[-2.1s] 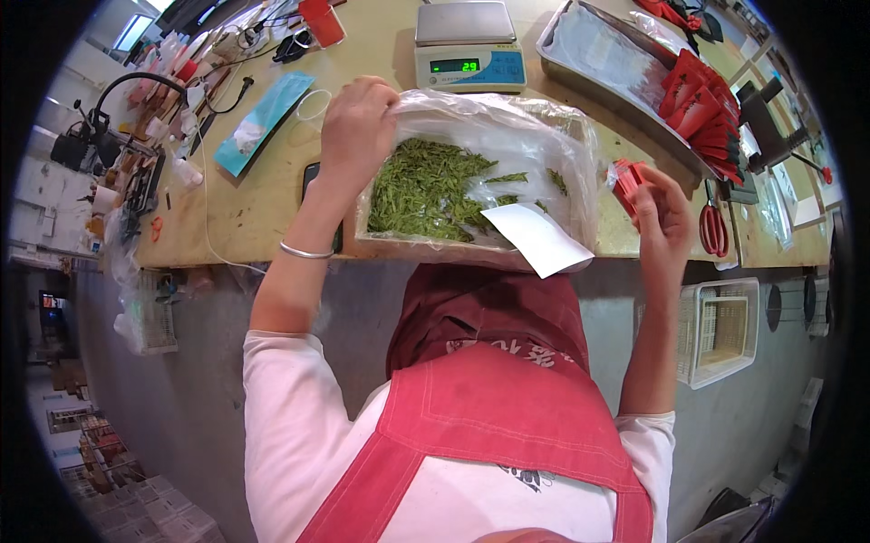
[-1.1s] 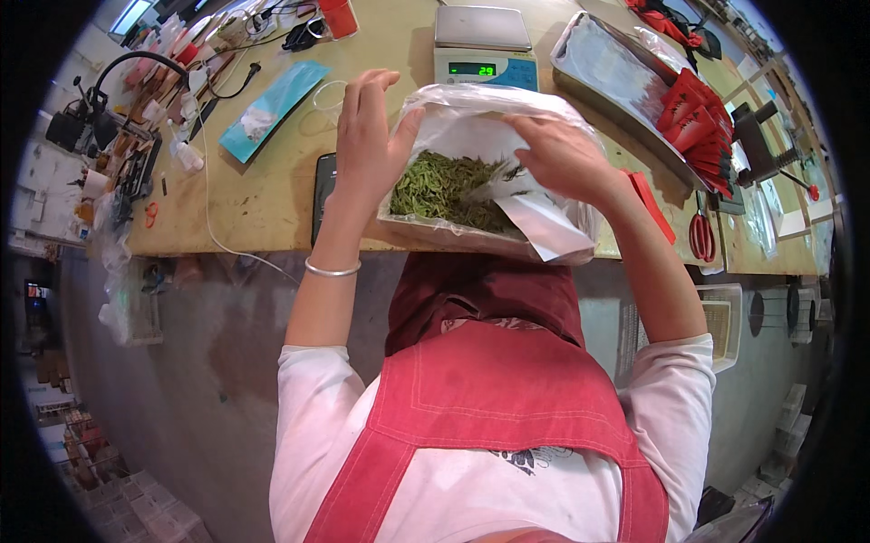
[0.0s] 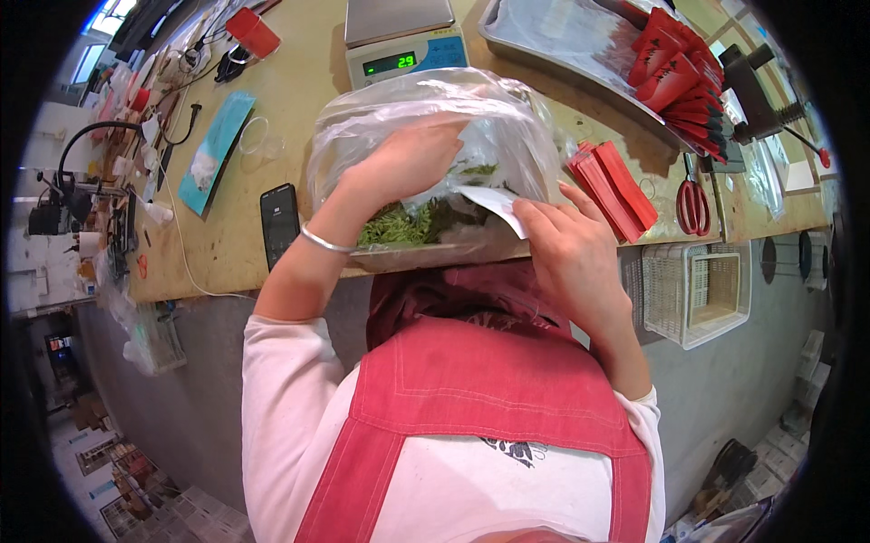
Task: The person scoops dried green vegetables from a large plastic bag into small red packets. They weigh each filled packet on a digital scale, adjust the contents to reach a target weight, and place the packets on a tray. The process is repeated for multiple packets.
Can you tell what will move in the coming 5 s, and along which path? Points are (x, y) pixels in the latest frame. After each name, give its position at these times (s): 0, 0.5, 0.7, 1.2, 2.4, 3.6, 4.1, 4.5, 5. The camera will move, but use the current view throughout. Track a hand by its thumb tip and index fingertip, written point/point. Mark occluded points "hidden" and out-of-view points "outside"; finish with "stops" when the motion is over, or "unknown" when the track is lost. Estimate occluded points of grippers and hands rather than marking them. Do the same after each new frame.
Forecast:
printed card with white back: (496, 206) (540, 187) (545, 190) (549, 182) (561, 176) (562, 179) stops
left hand: (454, 144)/(464, 122) (490, 134)/(480, 116) (468, 106)/(460, 106) (447, 118)/(440, 111) (513, 144)/(513, 139) (506, 150)/(504, 149) (499, 135)/(502, 130) (518, 150)/(500, 145) (472, 176)/(467, 170)
right hand: (535, 231)/(523, 208) (561, 220)/(558, 189) (562, 226)/(562, 186) (567, 216)/(569, 174) (577, 215)/(583, 171) (585, 225)/(591, 178) (584, 223)/(590, 178) (588, 224)/(595, 179) (592, 224)/(601, 181)

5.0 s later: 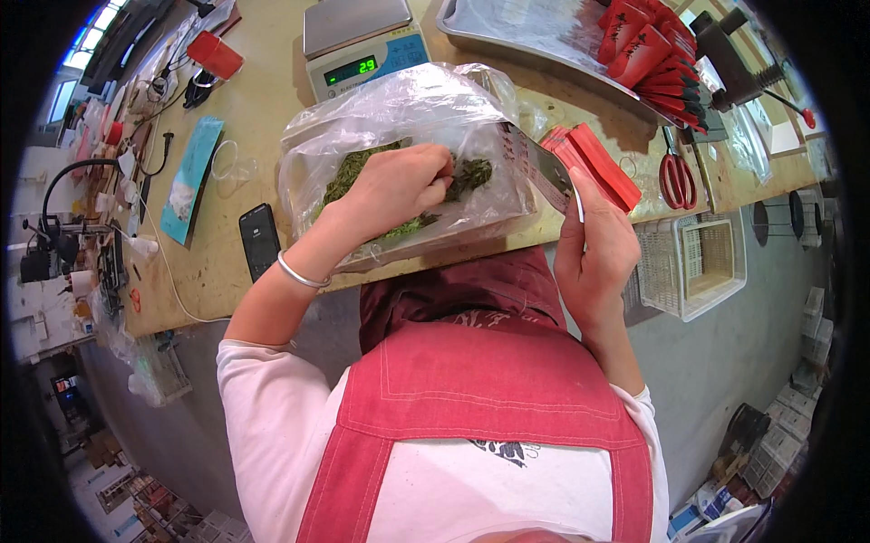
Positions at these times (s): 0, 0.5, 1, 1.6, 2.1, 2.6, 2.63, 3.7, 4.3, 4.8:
printed card with white back: (541, 168) (542, 173) (530, 164) (479, 188) (477, 164) (486, 168) (484, 167) (449, 161) (466, 192) (455, 191)
left hand: (444, 177)/(438, 170) (479, 124)/(468, 110) (458, 131)/(451, 120) (417, 152)/(425, 133) (367, 197)/(377, 174) (437, 145)/(447, 132) (432, 147)/(441, 132) (348, 235)/(352, 213) (371, 261)/(371, 231) (392, 269)/(396, 246)
right hand: (570, 214)/(575, 169) (577, 208)/(575, 176) (574, 209)/(572, 174) (537, 217)/(519, 183) (524, 183)/(499, 150) (535, 191)/(509, 157) (533, 191)/(506, 158) (497, 179)/(460, 149) (509, 177)/(478, 158) (490, 165)/(466, 141)

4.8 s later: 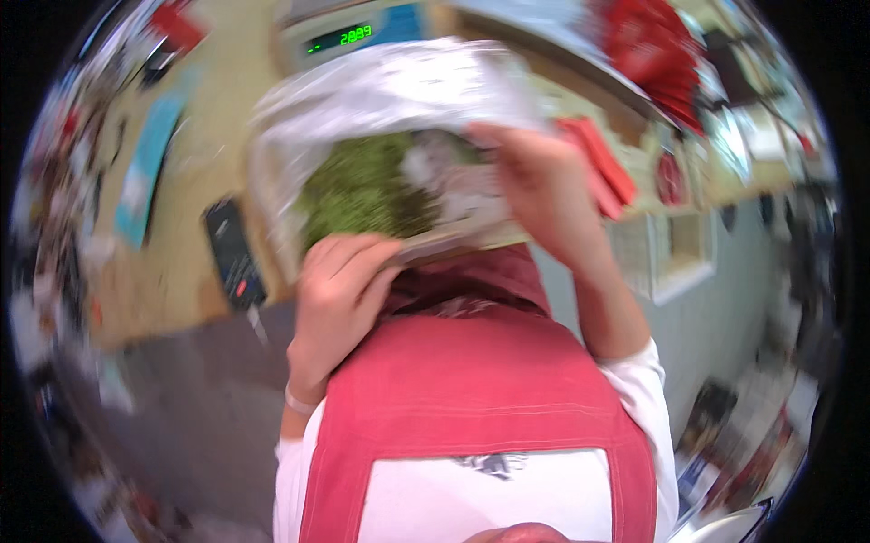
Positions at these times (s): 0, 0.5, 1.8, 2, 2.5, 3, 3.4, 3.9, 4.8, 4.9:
printed card with white back: (459, 183) (426, 169) (445, 211) stops
left hand: (387, 271)/(393, 247) (354, 262)/(366, 241) (283, 219)/(237, 184) (287, 201)/(244, 170) (321, 256)/(266, 230) (275, 307)/(240, 301) (276, 303)/(240, 295) (282, 301)/(246, 291) (262, 307)/(213, 307) (257, 308)/(206, 309)
right hand: (499, 155)/(474, 127) (446, 187)/(438, 161) (615, 201)/(631, 182) (597, 192)/(624, 170) (618, 170)/(629, 144) (614, 158)/(623, 130) (617, 157)/(627, 128) (613, 157)/(623, 127) (616, 160)/(625, 130) (625, 164)/(637, 131)

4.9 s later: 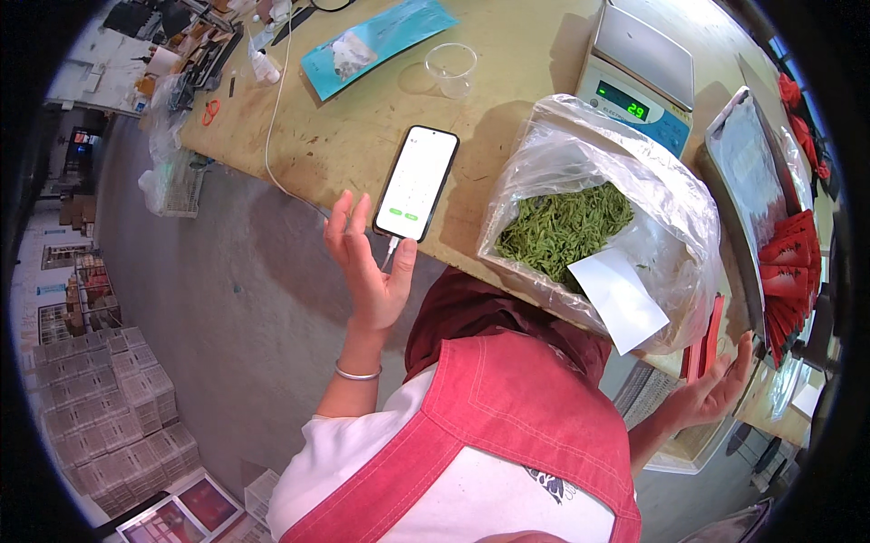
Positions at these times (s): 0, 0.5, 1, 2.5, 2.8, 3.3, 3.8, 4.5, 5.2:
small red packet: hidden (723, 335) (707, 321) (660, 383) (652, 387) (646, 406) (651, 419) (651, 407) (651, 418)
left hand: (411, 239)/(365, 199) (437, 225)/(391, 173) (549, 215)/(518, 131) (663, 411)/(720, 391) (658, 424)/(711, 398) (646, 435)/(704, 409) (653, 456)/(706, 405) (642, 436)/(687, 397) (649, 445)/(673, 413)
right hand: (730, 357)/(751, 341) (736, 386)/(755, 373) (699, 362)/(711, 354) (694, 425)/(692, 415) (691, 417)/(684, 423) (679, 446)/(671, 437) (706, 458)/(677, 444) (673, 450)/(685, 443) (658, 450)/(670, 442)

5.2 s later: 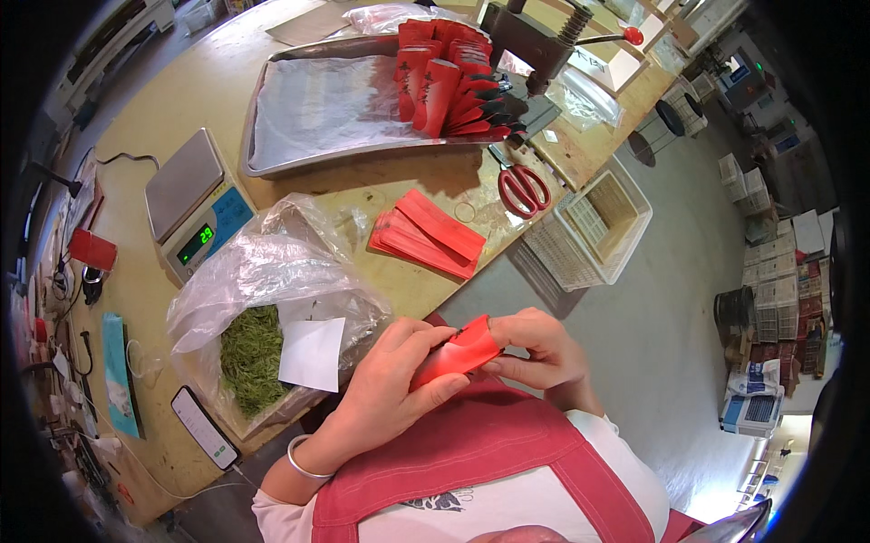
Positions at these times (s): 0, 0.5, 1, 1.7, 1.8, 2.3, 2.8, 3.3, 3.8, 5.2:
small red packet: (455, 353) (449, 353) (450, 360) (461, 353) (461, 350) (453, 355) (445, 378) (347, 389) (286, 415) (216, 426)
left hand: (464, 382)/(451, 335) (458, 380)/(443, 330) (446, 378)/(441, 337) (448, 388)/(437, 328) (446, 386)/(435, 328) (448, 391)/(438, 332) (457, 407)/(452, 344) (382, 415)/(329, 354) (337, 432)/(278, 383) (243, 434)/(199, 416)
right hand: (485, 367)/(477, 355) (482, 379)/(473, 363) (475, 400)/(464, 375) (493, 393)/(464, 368) (489, 397)/(456, 365) (484, 426)/(444, 377) (470, 437)/(464, 390) (481, 369)/(448, 319) (345, 443)/(288, 421) (312, 316)/(303, 310)

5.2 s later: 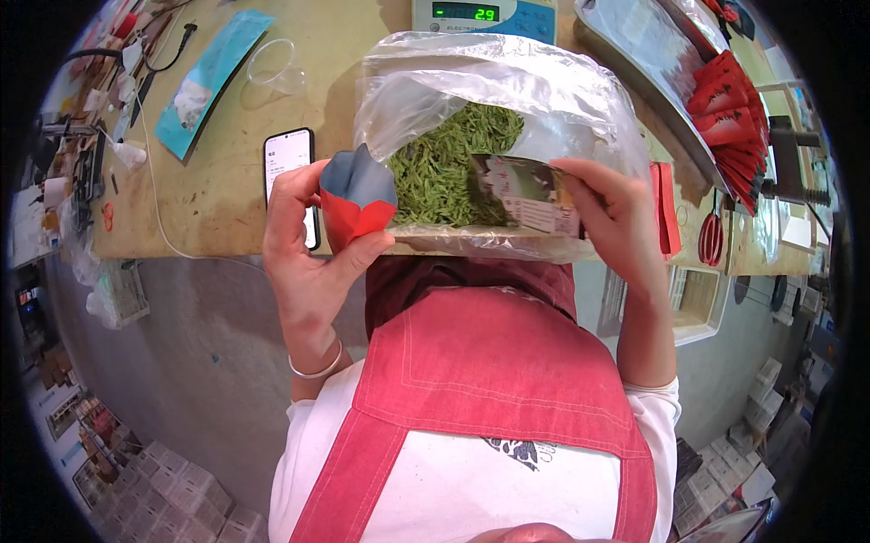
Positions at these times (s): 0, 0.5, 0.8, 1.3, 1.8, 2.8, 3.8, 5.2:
printed card with white back: (527, 195) (503, 185) (486, 193) (472, 192) (495, 174) (535, 170) (529, 208) (529, 208)
small red packet: (356, 200) (354, 201) (343, 208) (354, 208) (363, 217) (334, 246) (348, 354) (327, 348)
left hand: (394, 234)/(337, 171) (389, 235)/(329, 172) (380, 239)/(329, 182) (385, 239)/(344, 185) (393, 237)/(351, 176) (364, 260)/(315, 211) (378, 359)/(325, 335) (355, 349)/(304, 331)
right hand: (570, 182)/(558, 168) (541, 175)/(528, 160) (527, 175)/(513, 160) (512, 168)/(496, 162) (541, 155)/(530, 139) (572, 176)/(574, 136) (436, 290)/(441, 280) (441, 294)/(428, 285)

